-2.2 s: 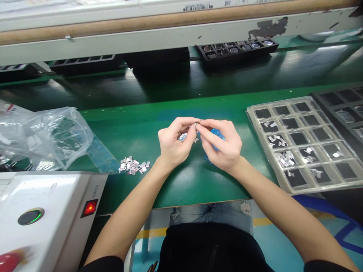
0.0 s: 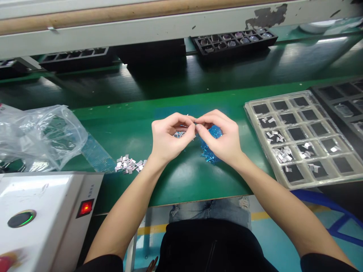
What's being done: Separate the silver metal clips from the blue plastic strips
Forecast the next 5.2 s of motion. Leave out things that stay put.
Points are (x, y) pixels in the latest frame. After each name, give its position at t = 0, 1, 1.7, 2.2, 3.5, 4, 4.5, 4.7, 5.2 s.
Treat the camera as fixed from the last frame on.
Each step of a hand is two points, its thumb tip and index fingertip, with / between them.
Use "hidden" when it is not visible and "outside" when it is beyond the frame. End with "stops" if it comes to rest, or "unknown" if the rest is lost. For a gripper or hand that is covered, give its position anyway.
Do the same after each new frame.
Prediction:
small silver metal clip: (195, 123) (196, 123) (198, 126) (198, 125) (198, 130) (199, 130) (200, 125) stops
left hand: (199, 125)/(194, 129) (198, 126)/(194, 124) (196, 127)/(200, 126) (196, 128)/(202, 128) (195, 131)/(201, 130) (197, 132)/(201, 130) (196, 127)/(199, 128) stops
right hand: (198, 125)/(194, 126) (200, 125)/(197, 129) (201, 126)/(197, 130) (201, 126)/(198, 130) (202, 131)/(197, 133) (202, 131)/(198, 133) (203, 128)/(199, 128) stops

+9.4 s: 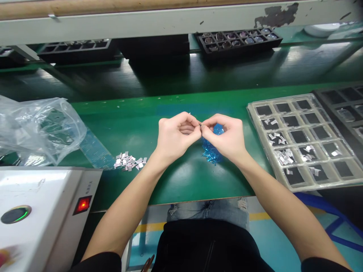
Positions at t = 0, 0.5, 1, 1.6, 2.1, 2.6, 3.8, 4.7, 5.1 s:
left hand: (200, 130)/(198, 129) (196, 131)/(198, 132) (197, 132)/(197, 133) (198, 134)/(197, 135) (196, 133)/(196, 132) (201, 129)/(199, 126) (200, 125)/(200, 128) (205, 122)/(192, 122) (207, 122)/(192, 121)

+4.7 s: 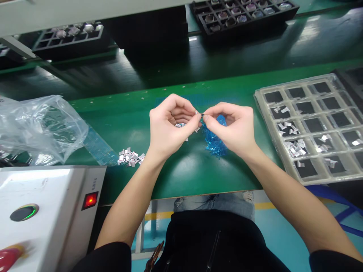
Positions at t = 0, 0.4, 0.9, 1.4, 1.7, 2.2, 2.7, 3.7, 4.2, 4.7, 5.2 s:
small silver metal clip: (202, 115) (202, 115) (203, 114) (205, 113) (205, 116) (206, 111) (205, 115) (202, 118) (205, 116) (204, 111) (181, 98)
left hand: (207, 114)/(193, 115) (210, 113)/(193, 113) (216, 116)/(199, 110) (208, 118)/(204, 116) (203, 120)/(206, 119) (210, 116)/(206, 115) (202, 121)/(208, 115) (202, 119)/(205, 112) (204, 118)/(209, 116) (201, 111)/(209, 109) (181, 89)/(191, 96)
right hand: (205, 117)/(201, 120) (201, 117)/(201, 119) (207, 114)/(205, 115) (210, 114)/(209, 118) (210, 115)/(209, 119) (211, 110)/(208, 114) (210, 114)/(211, 118) (206, 117)/(204, 119) (208, 119)/(205, 123) (203, 113)/(203, 117) outside

